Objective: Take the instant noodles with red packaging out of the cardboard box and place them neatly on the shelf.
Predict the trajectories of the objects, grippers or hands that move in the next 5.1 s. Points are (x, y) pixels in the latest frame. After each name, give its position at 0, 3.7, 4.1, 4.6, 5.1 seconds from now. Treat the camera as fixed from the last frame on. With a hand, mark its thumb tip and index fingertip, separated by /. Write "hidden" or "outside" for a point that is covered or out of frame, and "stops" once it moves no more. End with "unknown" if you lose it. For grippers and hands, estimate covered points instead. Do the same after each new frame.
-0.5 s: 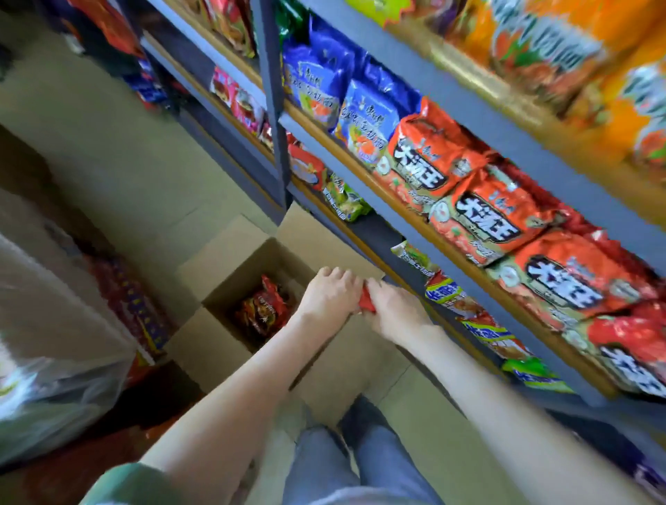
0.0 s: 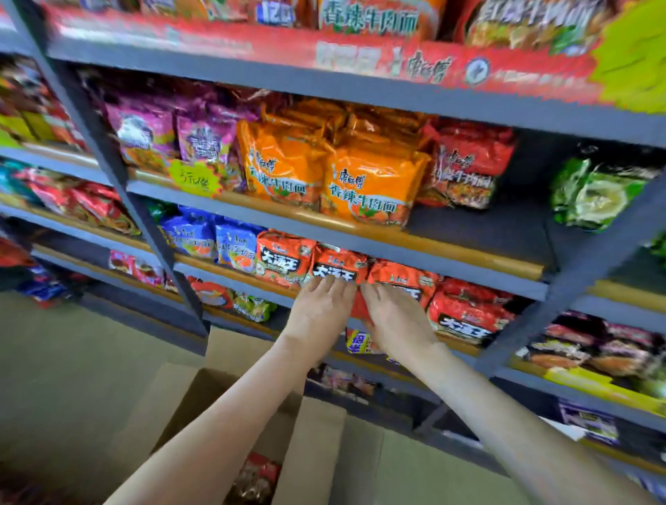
red instant noodle packet: (359, 305) (468, 171) stops
left hand: (325, 322)/(338, 299) (361, 339)/(348, 327) (243, 440)/(229, 417) (250, 463)/(232, 445) (263, 479)/(239, 468)
right hand: (375, 325)/(369, 301) (381, 333)/(376, 310) (303, 438)/(293, 415) (268, 440)/(253, 431) (274, 462)/(260, 443)

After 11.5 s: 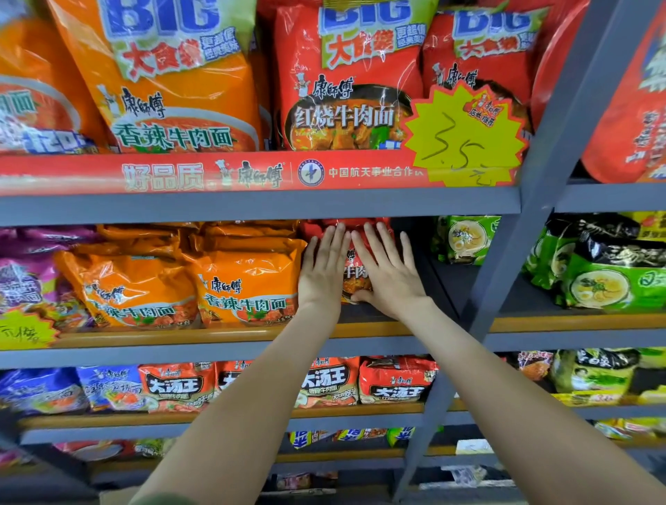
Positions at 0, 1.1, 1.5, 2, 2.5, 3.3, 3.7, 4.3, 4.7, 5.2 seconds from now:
red instant noodle packet: hidden hidden outside outside outside outside outside (324, 454) (390, 360) (366, 310)
left hand: (344, 286)/(343, 226) (361, 342)/(345, 294) outside/(205, 471) outside outside outside outside (303, 491)/(299, 450) (371, 317)/(373, 341) (370, 314)/(348, 299)
right hand: (353, 293)/(358, 230) (369, 353)/(360, 307) outside/(237, 457) outside outside outside outside (345, 473)/(321, 428) (420, 398)/(429, 346) (418, 314)/(429, 256)

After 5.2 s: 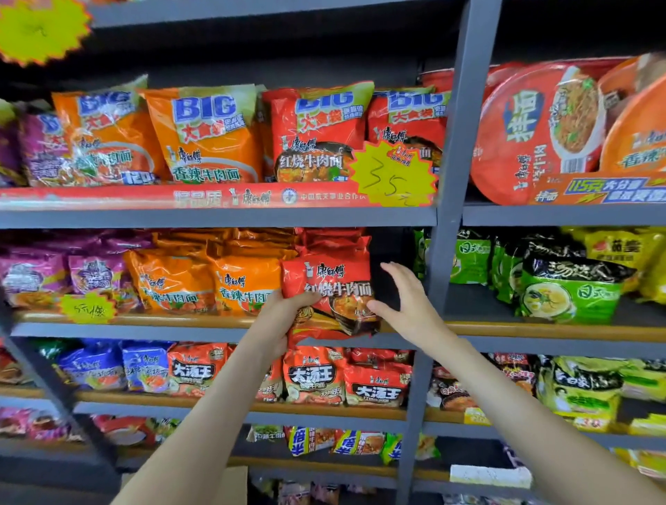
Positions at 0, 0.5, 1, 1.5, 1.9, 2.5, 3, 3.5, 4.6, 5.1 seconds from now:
red instant noodle packet: (329, 297) (328, 293) (325, 301) (347, 301) (372, 318) (555, 290) (496, 278) (448, 275) (403, 273) (388, 253)
left hand: (326, 295)/(315, 287) (316, 292)/(301, 265) (329, 310)/(327, 260) (351, 298)/(346, 270) (385, 301)/(379, 278) (473, 306)/(478, 291) (423, 297)/(422, 289) (380, 284)/(381, 276) (363, 292)/(370, 255) (364, 264)/(357, 234)
right hand: (365, 300)/(379, 259) (355, 300)/(358, 271) (346, 307)/(348, 273) (360, 319)/(359, 276) (383, 323)/(392, 298) (566, 312)/(590, 297) (499, 286)/(517, 273) (458, 287)/(465, 263) (413, 288)/(400, 249) (393, 281)/(388, 242)

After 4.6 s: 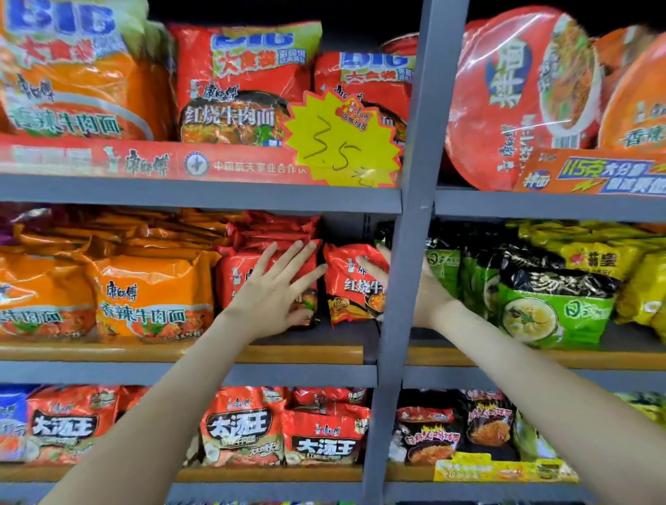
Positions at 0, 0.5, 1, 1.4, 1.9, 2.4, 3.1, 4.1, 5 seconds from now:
red instant noodle packet: (359, 283) (345, 263) (342, 252) (345, 249) (343, 245) (349, 245) stops
left hand: (309, 310)/(320, 262) (311, 272)/(305, 236) (300, 300)/(312, 252) (302, 295)/(316, 258) (303, 299)/(321, 270) (300, 302)/(316, 270) (317, 332)/(319, 311) outside outside
right hand: (372, 305)/(357, 254) (349, 298)/(344, 251) (335, 278)/(338, 218) (337, 277)/(330, 220) (331, 271)/(330, 219) (339, 277)/(325, 236) (427, 317)/(426, 297) outside outside

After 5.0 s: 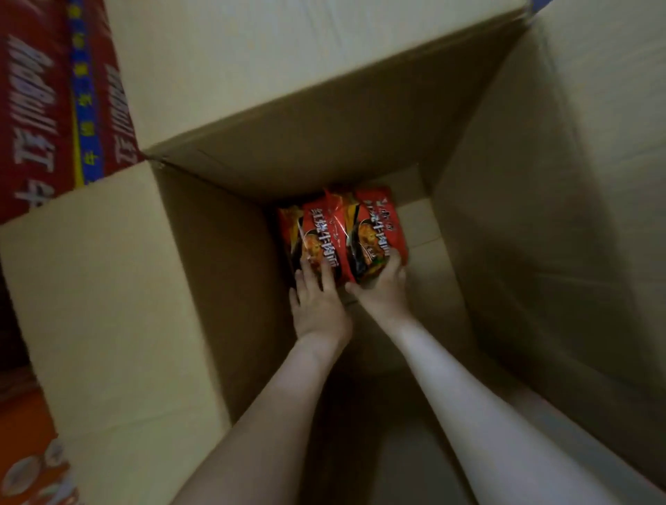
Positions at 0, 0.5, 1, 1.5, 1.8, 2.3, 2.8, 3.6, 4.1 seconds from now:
red instant noodle packet: (369, 231) (372, 234) (572, 332) hidden hidden hidden hidden hidden hidden
left hand: (339, 306)/(320, 252) (345, 292)/(335, 237) (424, 319)/(372, 236) unknown
right hand: (345, 283)/(390, 245) (363, 237)/(360, 246) (553, 409)/(560, 334) unknown

